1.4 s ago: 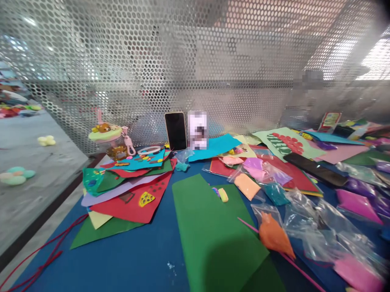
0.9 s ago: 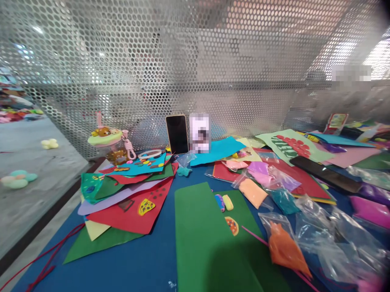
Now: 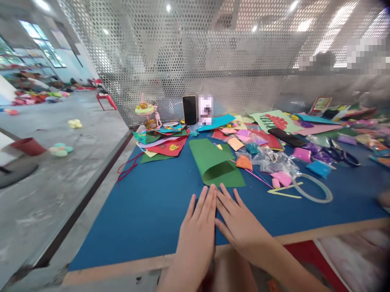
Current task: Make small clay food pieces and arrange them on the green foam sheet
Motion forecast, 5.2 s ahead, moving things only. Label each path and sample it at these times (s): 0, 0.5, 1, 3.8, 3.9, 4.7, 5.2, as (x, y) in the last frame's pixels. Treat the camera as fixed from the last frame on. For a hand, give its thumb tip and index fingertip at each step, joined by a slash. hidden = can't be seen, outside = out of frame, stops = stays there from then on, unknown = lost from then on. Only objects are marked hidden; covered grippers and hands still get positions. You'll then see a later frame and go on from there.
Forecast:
left hand: (205, 213)/(213, 190) (205, 210)/(211, 188) (201, 216)/(209, 193) (203, 217)/(203, 196) (201, 212)/(200, 192) (200, 219)/(200, 198) (206, 224)/(208, 203)
right hand: (217, 211)/(210, 191) (217, 204)/(212, 184) (227, 202)/(221, 185) outside (258, 276)/(240, 279) (222, 240)/(214, 217) (235, 253)/(222, 227)

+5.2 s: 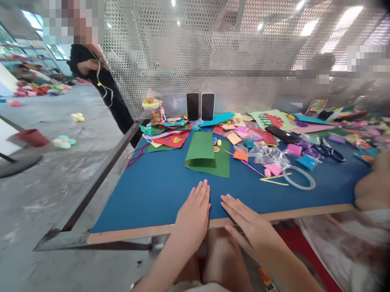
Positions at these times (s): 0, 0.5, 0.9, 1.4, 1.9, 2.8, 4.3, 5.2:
green foam sheet: (207, 153) (207, 153) (207, 153) (207, 153) (207, 153) (207, 153) (193, 153) (191, 159)
left hand: (204, 202)/(206, 186) (200, 206)/(201, 188) (187, 197)/(186, 182) (193, 200)/(194, 185) (190, 191)/(188, 177) (190, 186)/(185, 173) (182, 199)/(178, 191) (180, 188)/(181, 188)
right hand: (227, 224)/(217, 204) (228, 217)/(222, 198) (232, 206)/(229, 187) (228, 204)/(225, 185) (209, 187)/(208, 168) (220, 178)/(215, 164) (171, 180)/(173, 164) (202, 147)/(198, 147)

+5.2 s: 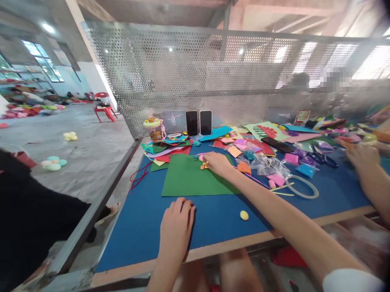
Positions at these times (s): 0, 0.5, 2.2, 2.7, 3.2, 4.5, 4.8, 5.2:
left hand: (191, 208)/(192, 207) (188, 209)/(193, 204) (238, 185)/(231, 157) unknown
right hand: (207, 162)/(203, 162) (196, 167)/(195, 163) (343, 128)/(310, 141) unknown

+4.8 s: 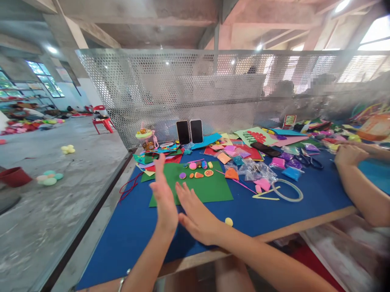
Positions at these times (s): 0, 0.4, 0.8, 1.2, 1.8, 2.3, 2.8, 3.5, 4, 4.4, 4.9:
thin blue stick: hidden hidden hidden hidden hidden hidden hidden hidden (246, 178) (208, 231) (196, 231)
left hand: (154, 184)/(166, 155) (123, 203)/(142, 170) (154, 214)/(159, 193) (220, 205)/(216, 188) (227, 213)/(218, 191) (219, 202)/(214, 185) (214, 196)/(211, 182) (188, 210)/(183, 184) (163, 213)/(166, 189) (177, 237)/(192, 215) (184, 260)/(187, 234)
right hand: (174, 221)/(173, 190) (164, 250)/(163, 212) (195, 186)/(185, 177) (237, 168)/(225, 168) (239, 178)/(229, 179) (246, 180)/(238, 181) (242, 182)/(239, 182) (243, 184)/(247, 184) (252, 174)/(257, 176) (219, 226)/(215, 229) (217, 243)/(204, 229)

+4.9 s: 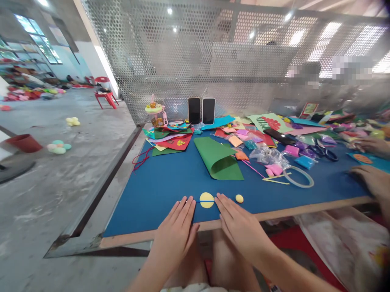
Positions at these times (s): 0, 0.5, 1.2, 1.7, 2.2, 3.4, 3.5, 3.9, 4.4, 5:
thin blue stick: (207, 201) (206, 195) (207, 199) (206, 194) (206, 190) (207, 198) (207, 198) (207, 200) (207, 193) (207, 193)
left hand: (196, 223)/(198, 202) (201, 207)/(197, 188) (206, 222)/(198, 198) (199, 202)/(198, 184) (198, 194)/(197, 178) (196, 219)/(201, 199) (196, 220)/(201, 199) (198, 223)/(201, 202) (200, 207)/(199, 190) (200, 209)/(199, 191)
right hand: (226, 213)/(214, 200) (218, 210)/(213, 189) (224, 225)/(214, 200) (218, 206)/(213, 187) (216, 200)/(213, 181) (223, 223)/(214, 199) (224, 224)/(214, 200) (226, 228)/(214, 204) (222, 212)/(213, 191) (221, 213)/(213, 192)

